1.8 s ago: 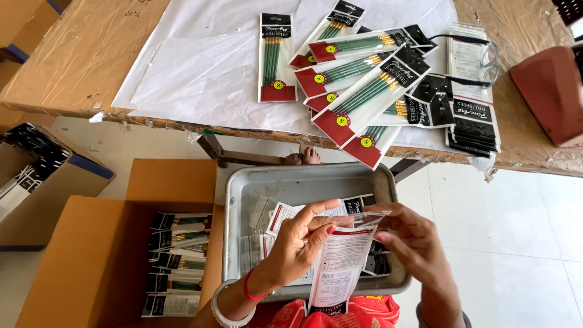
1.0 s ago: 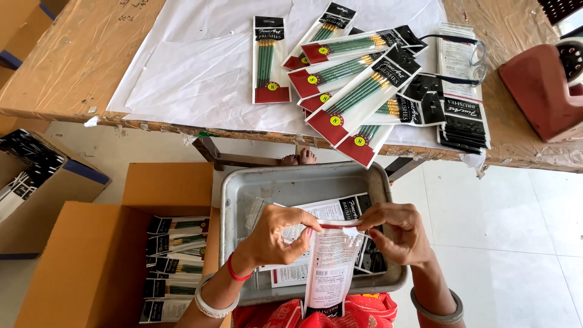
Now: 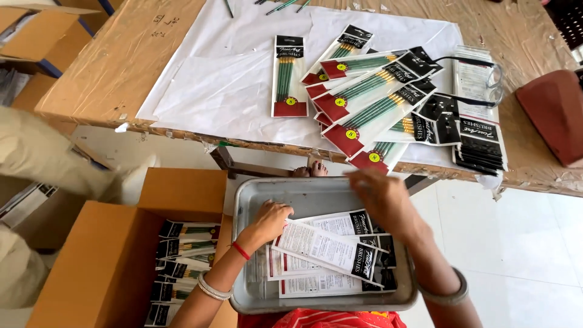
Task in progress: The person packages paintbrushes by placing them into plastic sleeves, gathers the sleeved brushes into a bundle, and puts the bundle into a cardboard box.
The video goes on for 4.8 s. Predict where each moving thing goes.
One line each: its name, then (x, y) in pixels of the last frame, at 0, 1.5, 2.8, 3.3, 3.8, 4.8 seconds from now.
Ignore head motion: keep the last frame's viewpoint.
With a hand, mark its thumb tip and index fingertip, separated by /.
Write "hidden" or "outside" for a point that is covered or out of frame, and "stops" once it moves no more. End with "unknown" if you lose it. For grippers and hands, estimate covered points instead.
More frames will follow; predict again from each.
paintbrush packet: (326, 250) (327, 264) (359, 272) (348, 276) (338, 268) (368, 101)
left hand: (284, 224)/(290, 215) (333, 224)/(341, 205) (333, 272)/(336, 263) (314, 275)/(326, 274) (328, 259)/(323, 248) (316, 292)/(313, 291)
right hand: (357, 187)/(348, 176) (339, 224)/(333, 201) (392, 266)/(383, 263) (384, 277)/(374, 276) (359, 261)/(368, 253) (385, 205)/(393, 184)

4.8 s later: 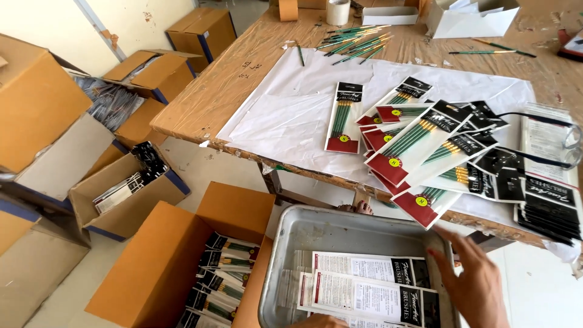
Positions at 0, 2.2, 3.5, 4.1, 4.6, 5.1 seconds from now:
paintbrush packet: (373, 299) (373, 305) (370, 303) (349, 295) (361, 303) (359, 283)
left hand: outside outside (343, 300)/(341, 295) (301, 268)/(300, 260) (358, 294)/(360, 268) (359, 252)/(370, 251)
right hand: (428, 250)/(439, 229) (350, 319)/(355, 316) (355, 312)/(357, 272) (364, 303)/(364, 299) (360, 304)/(359, 288) (401, 264)/(417, 250)

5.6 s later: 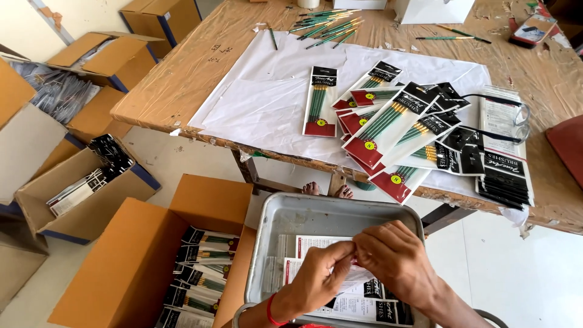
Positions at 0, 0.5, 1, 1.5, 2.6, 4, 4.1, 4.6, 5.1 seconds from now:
paintbrush packet: (353, 278) (379, 271) (367, 296) (365, 296) (435, 122) stops
paintbrush packet: (323, 244) (323, 244) (323, 244) (323, 244) (351, 256) (369, 275) (366, 275) (360, 270) (383, 277)
left hand: (353, 258)/(360, 255) (361, 265)/(374, 246) (351, 277)/(358, 269) (336, 279)/(346, 277) (304, 270)/(306, 241) (259, 272)/(178, 205) (302, 246)/(269, 179) (361, 239)/(368, 237) (373, 271)/(383, 261)
right hand: (362, 253)/(360, 238) (434, 275)/(433, 243) (409, 276)/(404, 280) (405, 288)/(399, 293) (348, 268)/(348, 253) (358, 279)/(358, 267) (358, 277)/(357, 269) (394, 248)/(405, 236) (387, 264)/(390, 251)

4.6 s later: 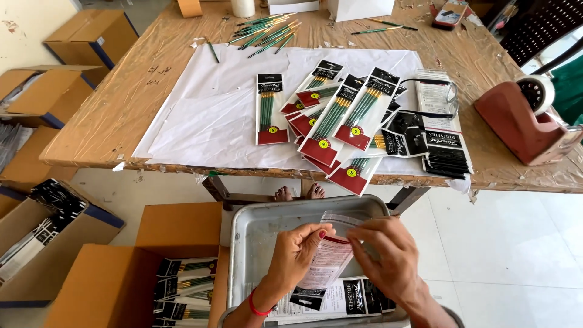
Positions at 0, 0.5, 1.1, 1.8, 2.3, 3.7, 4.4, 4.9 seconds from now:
paintbrush packet: (326, 262) (345, 264) (323, 273) (318, 266) (311, 267) (352, 110) stops
paintbrush packet: (342, 297) (342, 297) (342, 297) (342, 297) (342, 297) (310, 263) (313, 259) (317, 251)
left hand: (324, 233)/(330, 228) (339, 260)/(347, 249) (315, 264)/(323, 251) (297, 255)/(304, 252) (300, 256)/(297, 248) (310, 255)/(307, 243) (319, 247)/(325, 232) (310, 256)/(317, 236)
right hand: (353, 234)/(361, 221) (349, 251)/(349, 238) (362, 268)/(361, 264) (355, 252)/(344, 254) (336, 263)/(336, 239) (318, 283)/(317, 272) (331, 250)/(319, 228) (430, 237)/(421, 227)

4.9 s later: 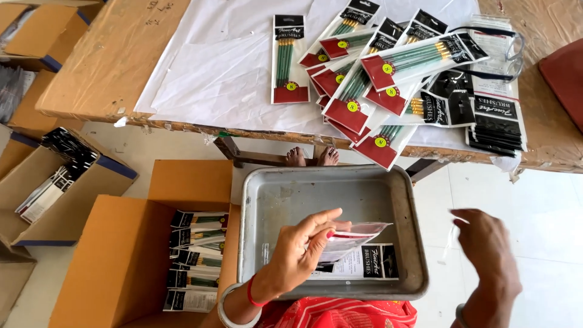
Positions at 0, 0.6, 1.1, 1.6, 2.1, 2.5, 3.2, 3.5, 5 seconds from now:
paintbrush packet: (348, 241) (340, 252) (334, 246) (444, 124) (424, 65) stops
paintbrush packet: (351, 262) (351, 262) (351, 262) (342, 261) (351, 251) (346, 242) (357, 251) (353, 258) (329, 255)
left hand: (330, 233)/(339, 211) (323, 227)/(329, 220) (325, 229)/(320, 216) (298, 263)/(299, 243) (315, 256)/(315, 250) (339, 219)/(345, 213) (347, 237)/(355, 227) (347, 236)/(357, 221) (316, 231)/(313, 226)
right hand: (459, 215)/(451, 203) (374, 226)/(372, 228) (368, 227)/(363, 228) (453, 130)/(452, 116) (330, 265)/(325, 248) (358, 235)/(382, 202) (369, 225)/(368, 215) (353, 239)/(357, 222) (358, 226)/(358, 225)

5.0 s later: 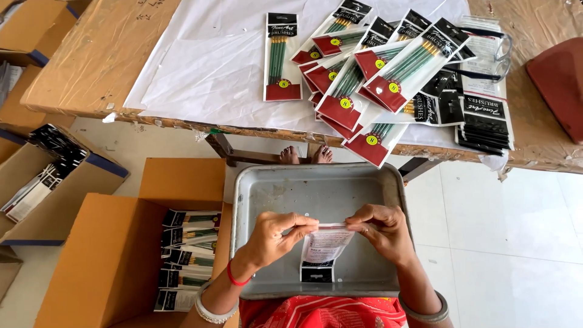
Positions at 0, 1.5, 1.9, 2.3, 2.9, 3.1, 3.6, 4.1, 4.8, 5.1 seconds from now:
paintbrush packet: (375, 91) (375, 91) (375, 91) (375, 91) (375, 91) (375, 91) (375, 91) (409, 70) (400, 75) (403, 62)
paintbrush packet: (384, 57) (384, 57) (384, 57) (384, 57) (384, 57) (384, 57) (410, 65) (453, 170) (447, 183) (453, 183)
paintbrush packet: (415, 66) (415, 66) (415, 66) (415, 66) (418, 57) (455, 143) (442, 170) (446, 177) (440, 187) (445, 185)
paintbrush packet: (323, 250) (343, 224) (369, 222) (418, 252) (448, 191) (455, 172) (438, 177) (439, 182) (431, 193) (436, 190)
right hand: (354, 223)/(353, 223) (341, 234)/(334, 215) (352, 252)/(351, 233) (418, 250)/(415, 233) (460, 193)/(445, 183) (463, 174)/(456, 162) (451, 172)/(449, 154) (449, 186)/(443, 174) (456, 188)/(448, 174) (451, 189)/(441, 177)

